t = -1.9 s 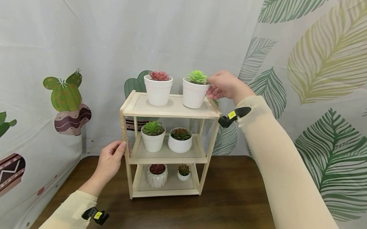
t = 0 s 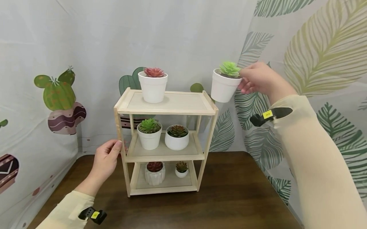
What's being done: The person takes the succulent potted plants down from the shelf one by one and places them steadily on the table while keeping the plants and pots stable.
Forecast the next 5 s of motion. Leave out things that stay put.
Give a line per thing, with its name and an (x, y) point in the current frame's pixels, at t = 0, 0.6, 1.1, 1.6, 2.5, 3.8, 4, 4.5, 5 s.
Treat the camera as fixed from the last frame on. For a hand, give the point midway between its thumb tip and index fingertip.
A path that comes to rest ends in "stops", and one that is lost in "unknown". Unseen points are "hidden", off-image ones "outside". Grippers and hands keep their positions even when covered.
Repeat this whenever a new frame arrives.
light green succulent in white pot: (226, 83) (245, 102) (253, 124) (251, 146) (235, 182) (232, 190) stops
right hand: (232, 77) (252, 96) (261, 120) (259, 142) (240, 175) (236, 185) stops

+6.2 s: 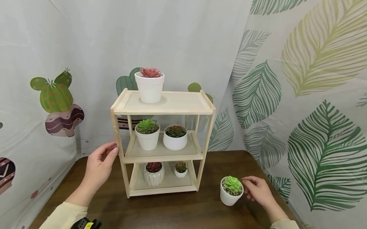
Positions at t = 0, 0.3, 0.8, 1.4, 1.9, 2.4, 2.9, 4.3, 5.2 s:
left hand: (115, 146) (113, 149) (105, 142) (93, 95) (120, 68) (131, 68) (136, 74) (136, 78) (137, 78)
right hand: (238, 179) (238, 175) (230, 169) (223, 160) (213, 145) (205, 147) (202, 147) stops

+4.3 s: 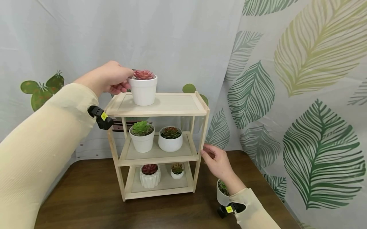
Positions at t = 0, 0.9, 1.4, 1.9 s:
red succulent in white pot: (143, 88) (143, 88) (144, 86) (143, 81)
left hand: (130, 79) (130, 79) (131, 76) (128, 70)

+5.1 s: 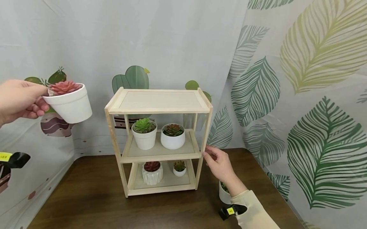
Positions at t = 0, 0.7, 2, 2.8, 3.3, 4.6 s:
red succulent in white pot: (70, 102) (74, 119) (83, 153) (88, 168) (92, 182) (92, 202)
left hand: (50, 94) (57, 111) (69, 148) (74, 160) (77, 175) (78, 195)

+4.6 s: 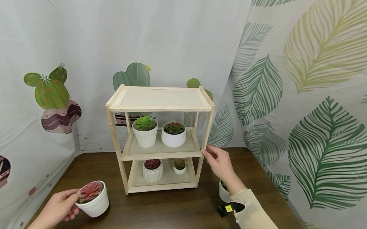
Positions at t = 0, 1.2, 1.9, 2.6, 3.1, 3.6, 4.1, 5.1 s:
red succulent in white pot: (93, 198) (93, 203) stops
left hand: (78, 192) (80, 196) (80, 197) (82, 198) (82, 200) (75, 193) (76, 186) (104, 139)
right hand: (199, 148) (199, 148) (199, 148) (199, 148) (199, 148) (200, 149) (208, 159) (212, 180)

